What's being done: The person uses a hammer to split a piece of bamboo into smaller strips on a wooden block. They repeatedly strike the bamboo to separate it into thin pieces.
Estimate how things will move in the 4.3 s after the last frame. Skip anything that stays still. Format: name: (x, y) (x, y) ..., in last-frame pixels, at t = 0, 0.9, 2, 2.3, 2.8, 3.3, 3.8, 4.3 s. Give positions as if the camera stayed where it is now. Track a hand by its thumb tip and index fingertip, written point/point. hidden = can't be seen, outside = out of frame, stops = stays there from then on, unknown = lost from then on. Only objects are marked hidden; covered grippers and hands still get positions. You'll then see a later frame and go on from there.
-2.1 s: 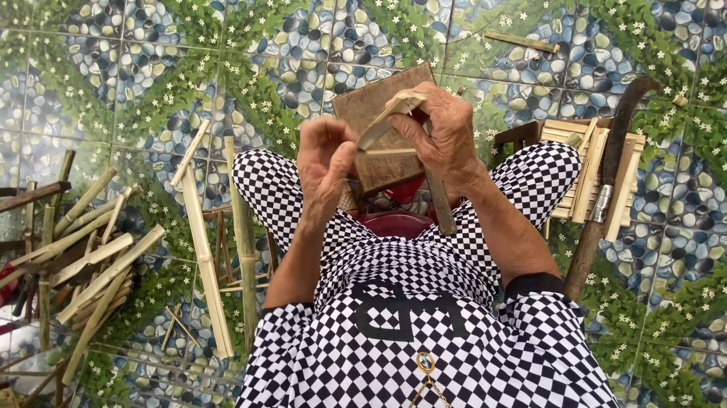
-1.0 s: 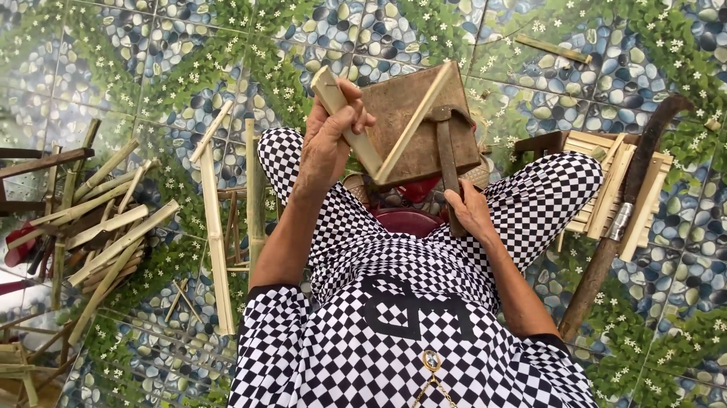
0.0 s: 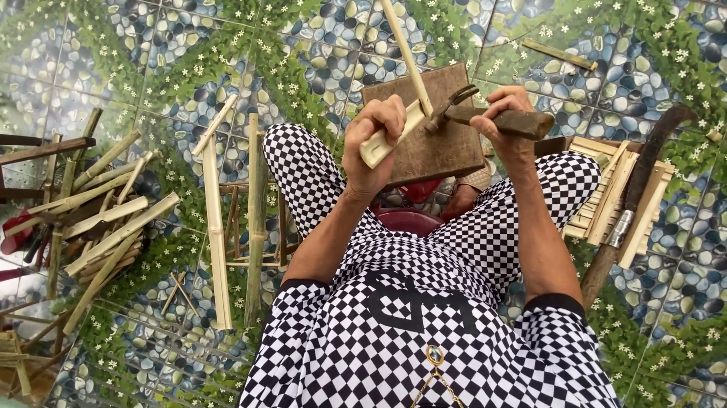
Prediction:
claw hammer with wooden handle: (483, 118) hidden hidden (582, 147) (587, 182) (576, 199) (577, 219) (576, 225)
two bamboo strips nailed in an L shape: (423, 108) (404, 112) (449, 128) (446, 116) (445, 117) (451, 114) (452, 113) (460, 119)
left hand: (364, 120)/(395, 140) (390, 108)/(389, 104) (430, 128)/(440, 125) (431, 128)/(444, 125) (431, 131)/(447, 133) (434, 132)/(454, 141) (423, 130)/(455, 144) (426, 137)/(458, 152)
right hand: (469, 118)/(486, 116) (621, 95)/(593, 73) (692, 120)/(611, 114) (698, 193)/(621, 165) (709, 236)/(633, 198) (688, 267)/(634, 223) (665, 292)/(629, 250) (667, 301)/(629, 254)

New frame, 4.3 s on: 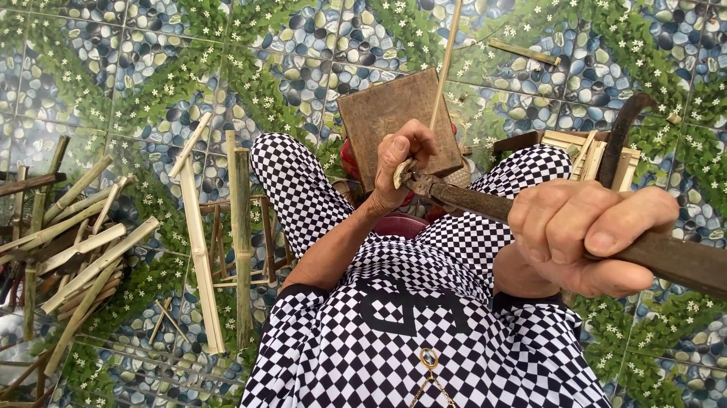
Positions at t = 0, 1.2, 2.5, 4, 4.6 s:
claw hammer with wooden handle: (545, 223) (519, 196) (558, 227) (563, 242) (556, 242)
two bamboo strips nailed in an L shape: (433, 122) (340, 136) (406, 122) (403, 132) (405, 133)
left hand: (402, 141)/(434, 154) (295, 145)/(325, 134) (393, 145)/(422, 148) (389, 156)/(400, 182) (396, 149)/(402, 177)
right hand: (639, 286)/(601, 243) (608, 218)/(567, 196) (657, 289)/(616, 251) (685, 340)/(642, 286) (667, 355)/(624, 301)

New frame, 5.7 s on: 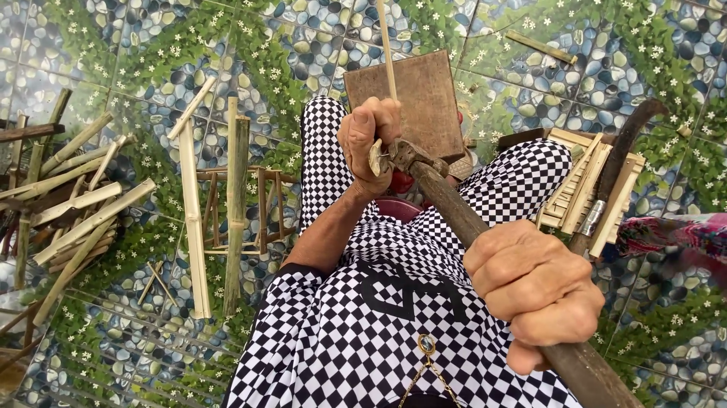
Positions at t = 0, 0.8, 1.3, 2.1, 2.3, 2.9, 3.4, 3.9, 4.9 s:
claw hammer with wooden handle: (486, 247) (503, 243) (465, 248) (478, 243) (504, 249) (529, 252) (440, 155) (412, 128) (422, 114)
two bamboo strips nailed in an L shape: (393, 96) (401, 105) (395, 95) (391, 98) (394, 101) (398, 101) (382, 114) (358, 105) (350, 99)
left hand: (364, 110)/(386, 141) (390, 124)/(399, 155) (360, 117)/(385, 145) (368, 125)/(389, 148) (382, 143)/(392, 158) (391, 145)/(398, 160) (388, 187)/(400, 188) (426, 194)/(416, 193) (357, 97)/(352, 90)
right hand: (524, 371)/(515, 329) (550, 393)/(535, 346) (477, 376)/(479, 338) (503, 362)/(498, 334) (558, 375)/(547, 347) (587, 366)/(577, 338) (406, 155)/(405, 129) (382, 149)/(373, 131) (394, 124)/(382, 100)

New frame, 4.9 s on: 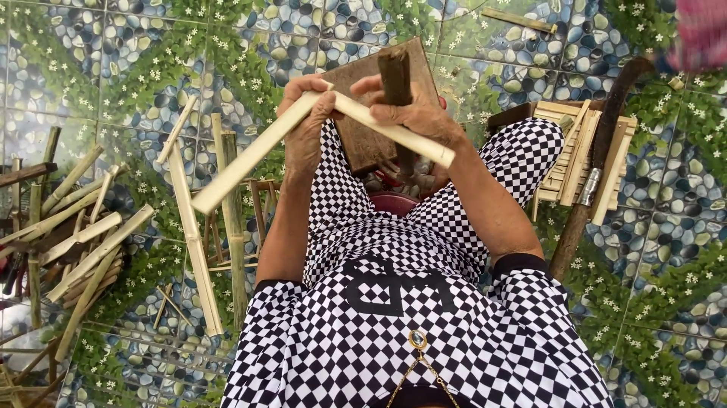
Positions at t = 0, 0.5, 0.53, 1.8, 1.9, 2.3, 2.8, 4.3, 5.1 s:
claw hammer with wooden handle: (399, 102) (501, 102) (502, 104) (443, 164) (443, 163) (431, 153) (422, 137) (406, 128) (430, 163)
two bamboo strips nailed in an L shape: (324, 96) (292, 95) (293, 94) (296, 72) (295, 63) (327, 41) (307, 30) (302, 42) (270, 50)
left hand: (331, 93)/(325, 87) (294, 83)/(288, 85) (297, 81)/(290, 83) (302, 67)/(290, 57) (300, 61)/(290, 48) (331, 34)/(327, 17) (309, 25)/(308, 7) (306, 34)/(306, 28) (278, 44)/(270, 38)
right hand: (371, 116)/(357, 93) (509, 72)/(528, 68) (511, 76)/(531, 73) (466, 170)/(449, 166) (438, 181)/(424, 180) (440, 183)/(452, 177) (432, 162)/(439, 154) (430, 149)/(417, 119) (426, 185)/(435, 152)

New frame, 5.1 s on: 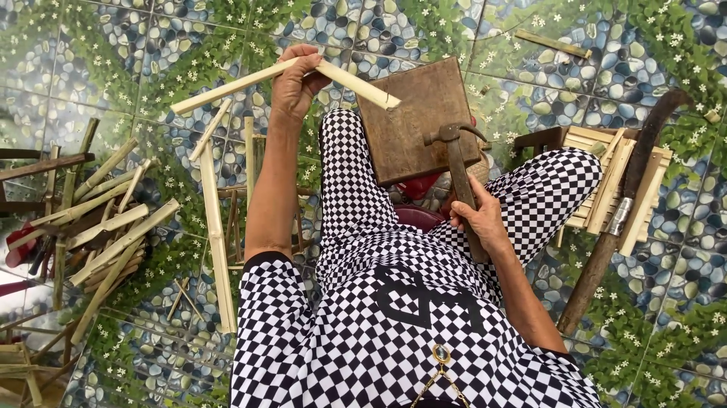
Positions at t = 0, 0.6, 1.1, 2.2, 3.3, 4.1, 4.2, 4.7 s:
claw hammer with wooden handle: (460, 181) (456, 186) (457, 186) (457, 187) (466, 183) (502, 138) (499, 131) (499, 121)
two bamboo strips nailed in an L shape: (312, 62) (332, 59) (341, 65) (350, 78) (361, 87) (366, 88) (366, 90) (359, 97)
left hand: (321, 57)/(313, 51) (333, 55)/(328, 46) (345, 61)/(341, 54) (352, 72)/(350, 66) (362, 84)/(359, 77) (368, 86)/(364, 77) (368, 88)/(364, 78) (359, 93)/(358, 87)
right hand: (454, 203)/(466, 171) (451, 207)/(460, 174) (451, 206)/(461, 175) (451, 206)/(457, 176) (463, 200)/(467, 171) (540, 144)/(563, 129) (534, 126)/(567, 110) (482, 103)/(478, 120)

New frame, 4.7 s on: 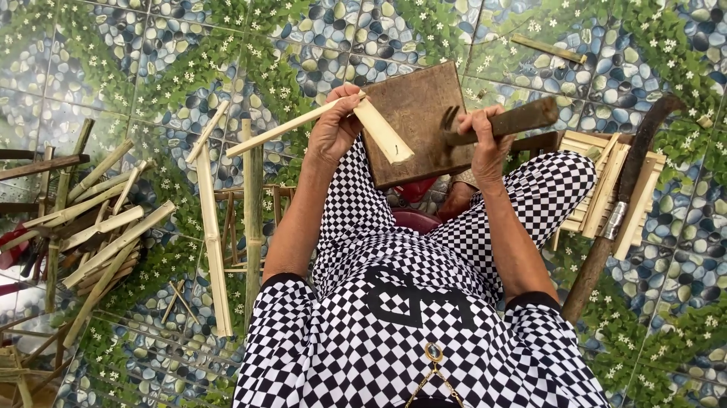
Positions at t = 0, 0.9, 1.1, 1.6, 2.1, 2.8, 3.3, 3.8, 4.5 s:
claw hammer with wooden handle: (494, 125) (532, 110) (527, 116) (497, 144) (488, 167) (483, 174) (481, 186) (477, 199) (454, 217)
two bamboo strips nailed in an L shape: (356, 100) (371, 96) (374, 102) (378, 105) (379, 111) (383, 112) (393, 112) (406, 109) (414, 123)
left hand: (356, 96)/(355, 90) (382, 100)/(378, 91) (385, 106)/(382, 96) (388, 108)/(386, 100) (389, 116)/(387, 108) (396, 113)/(390, 108) (401, 110)/(397, 101) (417, 110)/(414, 103) (425, 123)/(423, 117)
right hand: (478, 107)/(474, 124) (518, 142)/(507, 150) (506, 166)/(503, 166) (480, 197)/(487, 181) (475, 219)/(480, 201) (457, 219)/(471, 201) (448, 221)/(469, 211) (445, 237)/(464, 220) (435, 253)/(444, 234)

